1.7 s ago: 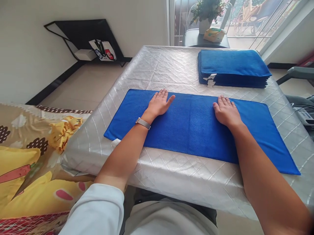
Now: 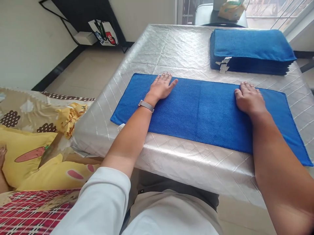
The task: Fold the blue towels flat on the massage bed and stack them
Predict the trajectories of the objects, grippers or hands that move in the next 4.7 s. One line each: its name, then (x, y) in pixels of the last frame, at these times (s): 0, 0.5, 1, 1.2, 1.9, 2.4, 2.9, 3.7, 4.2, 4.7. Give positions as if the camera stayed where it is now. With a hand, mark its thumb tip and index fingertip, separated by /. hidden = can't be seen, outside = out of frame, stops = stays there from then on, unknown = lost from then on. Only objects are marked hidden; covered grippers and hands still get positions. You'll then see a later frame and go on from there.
blue towel with white tag: (204, 113) (204, 113) (204, 113) (204, 113) (205, 114) (201, 111) (200, 111) (197, 116) stops
left hand: (178, 80)/(173, 74) (178, 81)/(173, 75) (178, 81)/(173, 75) (179, 81)/(174, 73) (200, 91)/(197, 84) (163, 83)/(160, 77) (143, 80)/(137, 76) (173, 94)/(170, 82) (164, 112)/(163, 99) (170, 96)/(169, 88)
right hand: (235, 89)/(242, 83) (237, 90)/(241, 83) (238, 90)/(239, 84) (228, 90)/(228, 82) (199, 92)/(202, 84) (246, 95)/(250, 89) (281, 101)/(285, 96) (280, 94)/(282, 83) (263, 110)/(254, 101) unknown

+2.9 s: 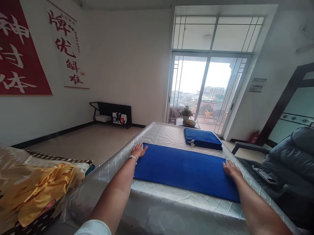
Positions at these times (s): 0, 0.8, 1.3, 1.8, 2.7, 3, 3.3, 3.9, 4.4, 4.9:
left hand: (147, 146)/(143, 144) (167, 154)/(165, 148) (162, 165)/(162, 156) (165, 156)/(164, 152) (182, 152)/(182, 150) (182, 152)/(182, 150) (180, 152)/(181, 150) (147, 147)/(146, 144) stops
right hand: (224, 162)/(226, 160) (213, 156)/(212, 151) (208, 161)/(204, 158) unknown

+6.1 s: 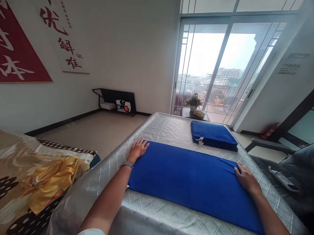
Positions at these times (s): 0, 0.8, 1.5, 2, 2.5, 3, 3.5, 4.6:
left hand: (149, 144)/(147, 140) (152, 144)/(151, 141) (187, 156)/(186, 150) (188, 158)/(187, 151) (153, 146)/(151, 141) (151, 144)/(149, 139) (188, 173)/(188, 161) (155, 178)/(155, 162)
right hand: (236, 168)/(237, 163) (237, 168)/(238, 163) (191, 160)/(190, 153) (194, 159)/(196, 153) (236, 169)/(239, 164) (236, 169)/(239, 164) (193, 170)/(193, 162) (228, 195)/(228, 181)

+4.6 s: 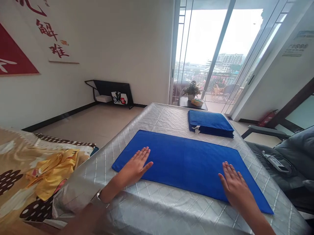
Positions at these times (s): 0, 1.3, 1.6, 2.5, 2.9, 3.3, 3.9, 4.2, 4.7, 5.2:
left hand: (151, 165)/(151, 150) (145, 167)/(144, 152) (187, 175)/(186, 159) (133, 156)/(130, 145) (184, 163)/(184, 150) (155, 157)/(154, 146) (151, 147)/(144, 139) (189, 147)/(186, 140) (179, 143)/(176, 137) (147, 135)/(144, 130)
right hand: (220, 177)/(222, 165) (230, 187)/(228, 175) (184, 168)/(185, 158) (245, 188)/(242, 177) (187, 159)/(189, 151) (212, 170)/(214, 160) (224, 165)/(224, 157) (187, 147)/(188, 141) (196, 147)/(198, 142) (231, 153)/(235, 150)

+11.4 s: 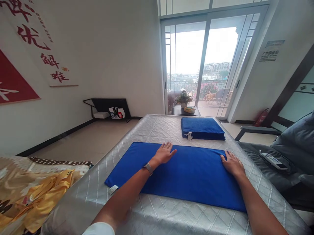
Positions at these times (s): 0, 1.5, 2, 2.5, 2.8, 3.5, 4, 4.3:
left hand: (175, 151)/(173, 144) (144, 145)/(140, 141) stops
right hand: (222, 155)/(226, 151) (174, 152)/(177, 146) (206, 155)/(209, 149) (221, 155)/(224, 151) (195, 153)/(197, 147) (212, 159)/(218, 153) (203, 157)/(206, 151) (170, 166)/(176, 156)

